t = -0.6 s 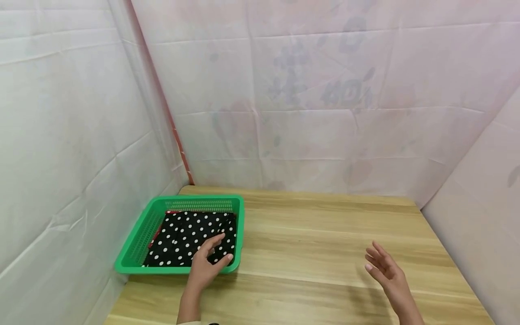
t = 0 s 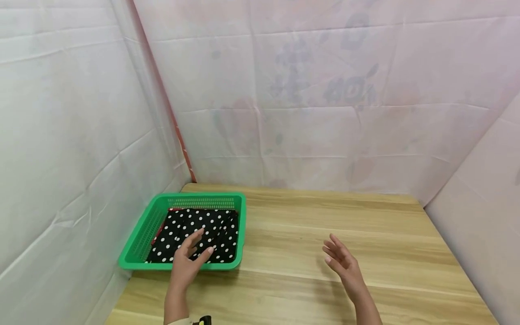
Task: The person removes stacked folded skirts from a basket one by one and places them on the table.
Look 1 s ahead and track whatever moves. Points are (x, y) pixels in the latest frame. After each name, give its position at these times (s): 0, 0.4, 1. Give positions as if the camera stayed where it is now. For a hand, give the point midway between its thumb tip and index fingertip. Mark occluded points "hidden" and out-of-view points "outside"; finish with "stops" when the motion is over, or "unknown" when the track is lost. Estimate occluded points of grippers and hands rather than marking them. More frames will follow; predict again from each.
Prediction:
left hand: (210, 242) (199, 243) (176, 238)
right hand: (335, 249) (308, 245) (269, 242)

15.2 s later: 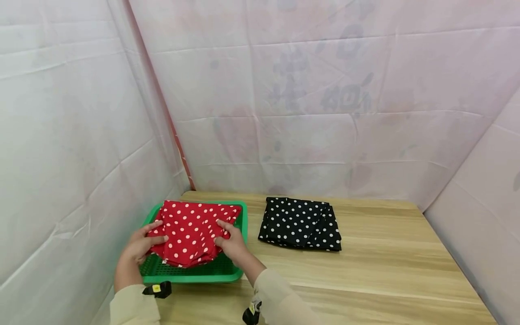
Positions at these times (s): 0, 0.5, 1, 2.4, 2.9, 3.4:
red polka-dot skirt: (193, 232) (196, 232) (216, 240) (296, 265) (301, 276) hidden
left hand: (166, 232) (169, 233) (188, 240) (273, 261) (277, 277) unknown
right hand: (219, 232) (224, 231) (252, 241) (335, 262) (339, 275) unknown

